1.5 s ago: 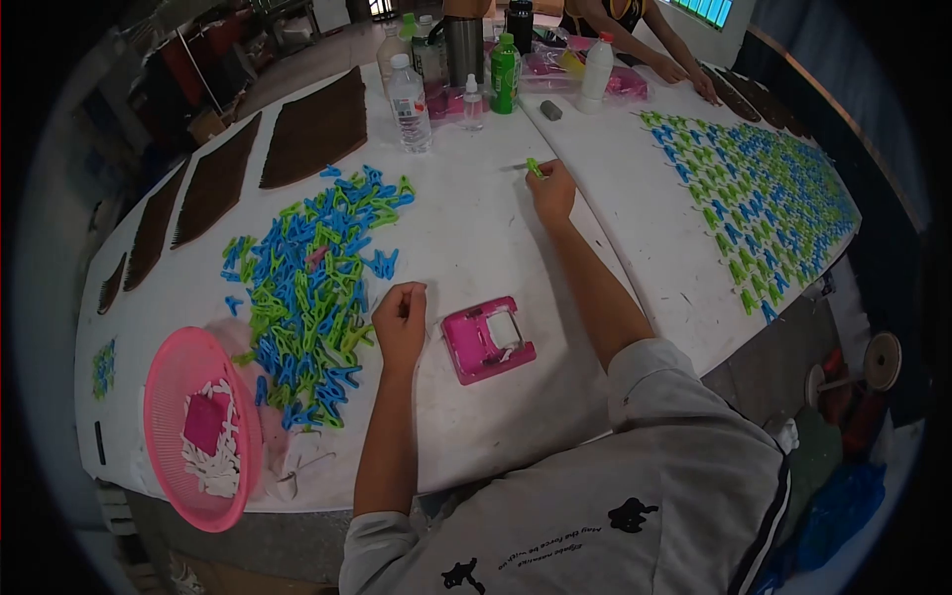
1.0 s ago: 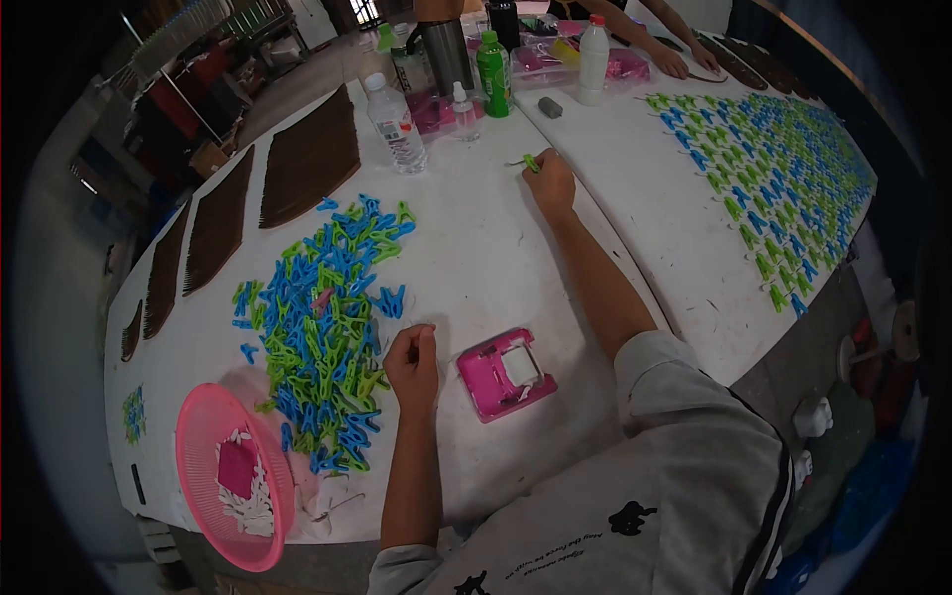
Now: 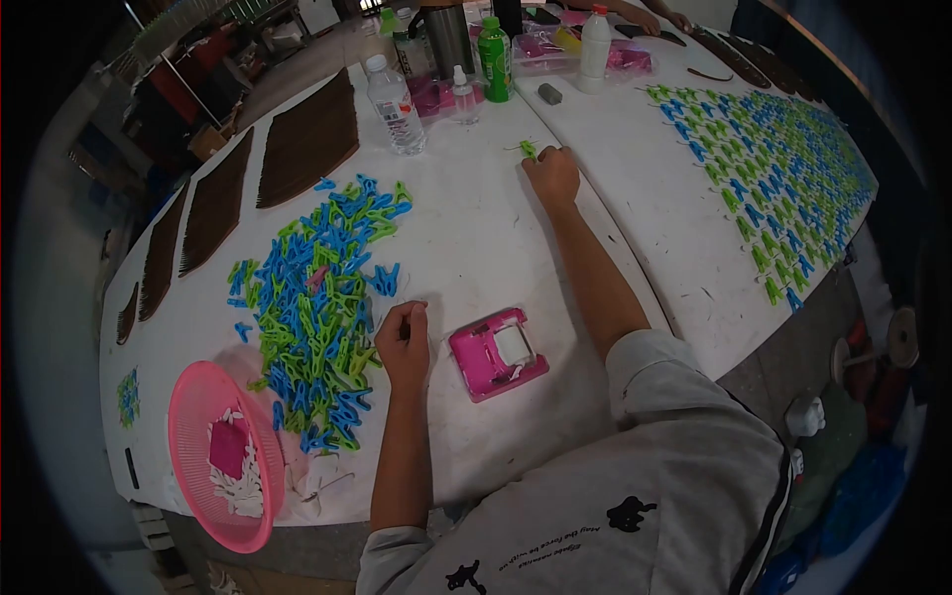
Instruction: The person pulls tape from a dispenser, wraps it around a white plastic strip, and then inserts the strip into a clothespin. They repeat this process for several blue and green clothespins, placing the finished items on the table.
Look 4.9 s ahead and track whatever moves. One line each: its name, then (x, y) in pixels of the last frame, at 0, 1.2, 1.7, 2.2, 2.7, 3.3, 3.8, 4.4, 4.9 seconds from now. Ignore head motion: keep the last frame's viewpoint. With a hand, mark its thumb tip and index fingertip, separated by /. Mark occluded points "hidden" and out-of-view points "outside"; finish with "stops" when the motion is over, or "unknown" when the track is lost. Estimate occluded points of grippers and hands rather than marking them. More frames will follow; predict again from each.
white plastic strip: hidden hidden hidden (405, 339) (401, 347) (491, 342) (493, 341) (508, 298) (494, 337)
left hand: (417, 307)/(422, 306) outside outside (420, 338)/(396, 327) (396, 345)/(391, 330) (463, 362)/(465, 358) (474, 358)/(470, 341) (484, 403)/(470, 323) (481, 373)/(457, 327)
right hand: (529, 162)/(542, 162) (535, 171)/(551, 168) (547, 210)/(557, 201) (554, 206)/(560, 201) (546, 239)/(541, 227) (510, 343)/(499, 327) (515, 335)/(509, 328) (524, 308)/(513, 294) (510, 340)/(503, 332)

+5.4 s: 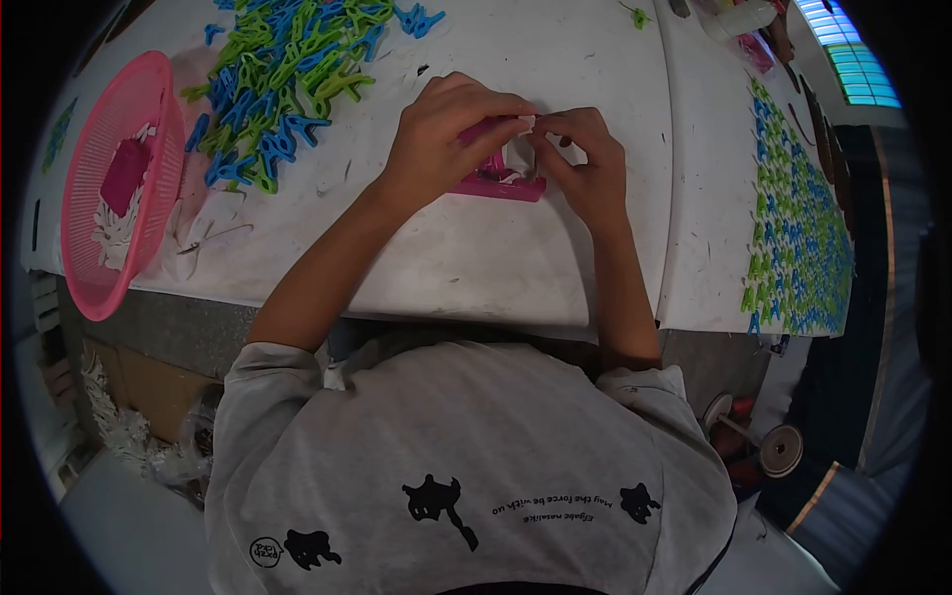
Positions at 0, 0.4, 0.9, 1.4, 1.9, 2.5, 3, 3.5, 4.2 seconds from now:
white plastic strip: (527, 126) (523, 126) (521, 125) (516, 128) (514, 131) (521, 134) (524, 139) (530, 140) (545, 135)
left hand: (520, 129)/(527, 110) (514, 128)/(525, 106) (511, 126)/(526, 102) (503, 131)/(519, 108) (500, 135)/(513, 117) (498, 137)/(507, 122) (500, 138)/(506, 124) (505, 141)/(512, 128) (512, 143)/(510, 130)
right hand: (536, 141)/(536, 126) (535, 141)/(532, 126) (535, 144)/(533, 127) (537, 146)/(536, 128) (541, 146)/(537, 131) (546, 147)/(539, 133) (551, 149)/(542, 137) (557, 152)/(553, 138) (566, 141)/(564, 119)

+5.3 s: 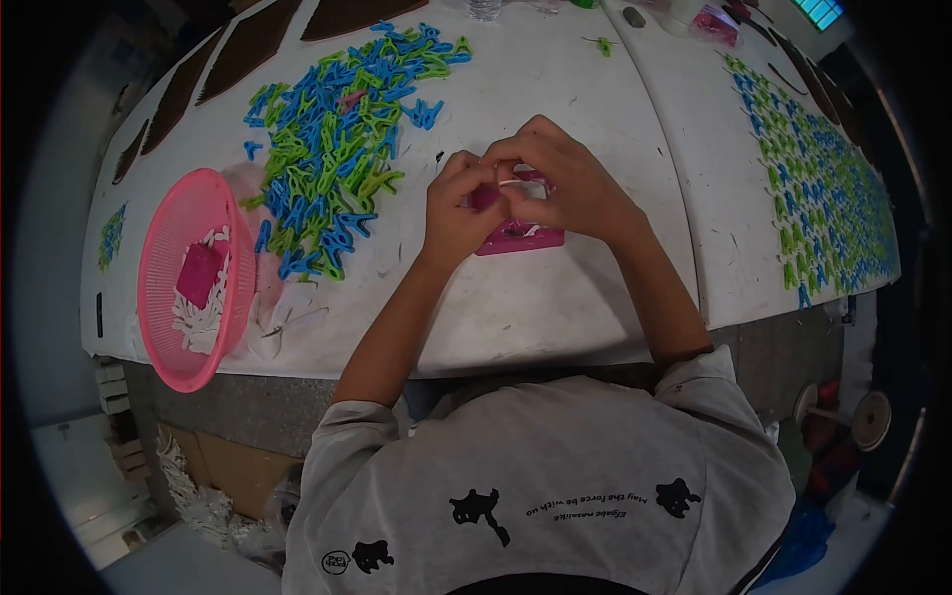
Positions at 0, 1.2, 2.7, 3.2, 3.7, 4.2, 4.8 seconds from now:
white plastic strip: (513, 178) (339, 138) (492, 175) stops
blue clothespin: hidden (430, 109) (520, 178) stops
left hand: (511, 195)/(503, 177) (346, 144)/(340, 148) (480, 182)/(481, 162) stops
right hand: (514, 196)/(487, 157) (445, 113)/(434, 97) (521, 194)/(516, 174) stops

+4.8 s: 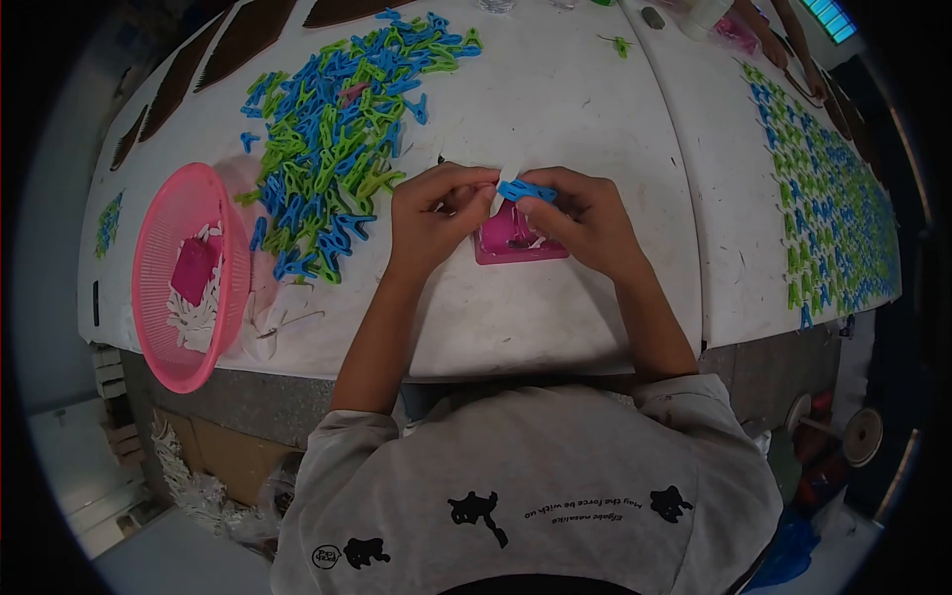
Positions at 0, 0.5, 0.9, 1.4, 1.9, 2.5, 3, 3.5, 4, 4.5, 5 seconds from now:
white plastic strip: (504, 184) (503, 187) (501, 183) (529, 184) (514, 210) (519, 217) (527, 221) (540, 221) (548, 222) (544, 214) (513, 211)
blue clothespin: (525, 192) (526, 192) (524, 192) (559, 183) (546, 203) (551, 206) (557, 210) (567, 211) (576, 211) (578, 209) (551, 212)
left hand: (488, 193)/(491, 173) (490, 194)/(495, 174) (491, 196)/(494, 176) (445, 160)/(443, 144) (451, 159)/(447, 153) stops
right hand: (521, 206)/(517, 189) (521, 205)/(517, 188) (517, 211)/(517, 192) (545, 192)/(547, 169) (542, 209)/(531, 189) (550, 212)/(540, 196) (559, 215)/(543, 198) (571, 215)/(556, 199) (581, 216)/(569, 202) (584, 213)/(573, 201) (565, 212)/(538, 197)

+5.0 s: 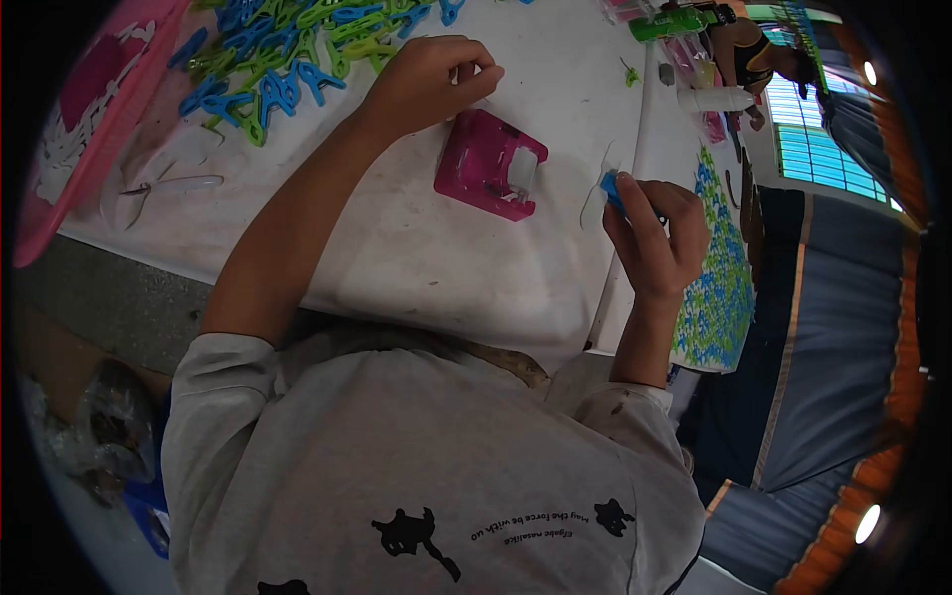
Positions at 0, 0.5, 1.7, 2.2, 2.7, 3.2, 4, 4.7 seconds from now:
white plastic strip: (602, 171) (612, 139) (618, 83) (623, 91) stops
blue clothespin: (613, 189) (629, 144) (627, 97) stops
left hand: (494, 77)/(484, 75) (489, 72)/(481, 70) (471, 63)/(468, 70) (471, 63)/(467, 71) (472, 64)/(467, 70) (471, 65)/(467, 73) (421, 2)/outside (463, 73)/(471, 63)
right hand: (605, 192)/(620, 172) (627, 152)/(626, 145) (624, 93)/(625, 104) (626, 101)/(630, 114) (627, 105)/(629, 115) (628, 106)/(628, 116) (629, 110)/(636, 123) (598, 143)/(611, 134)

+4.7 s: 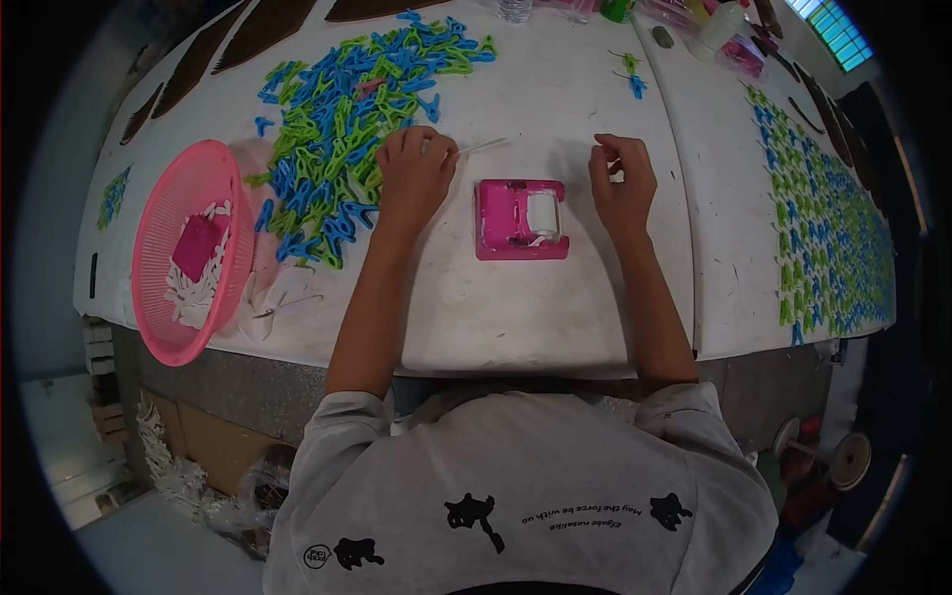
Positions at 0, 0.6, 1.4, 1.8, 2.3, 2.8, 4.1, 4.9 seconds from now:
white plastic strip: (482, 146) (535, 185) (547, 197) (542, 196) (530, 199) (540, 205) (527, 186) (379, 132)
left hand: (452, 160)/(451, 150) (523, 199)/(526, 183) (522, 200)/(534, 187) (527, 197)/(531, 189) (520, 199)/(525, 185) (521, 206)/(521, 197) (518, 205)/(518, 190) (386, 137)/(378, 141)
right hand: (593, 154)/(598, 139) (553, 195)/(551, 181) (548, 203)/(547, 188) (549, 204)/(548, 187) (553, 206)/(547, 196) (562, 211)/(557, 205) (527, 191)/(504, 175) (416, 118)/(411, 103)

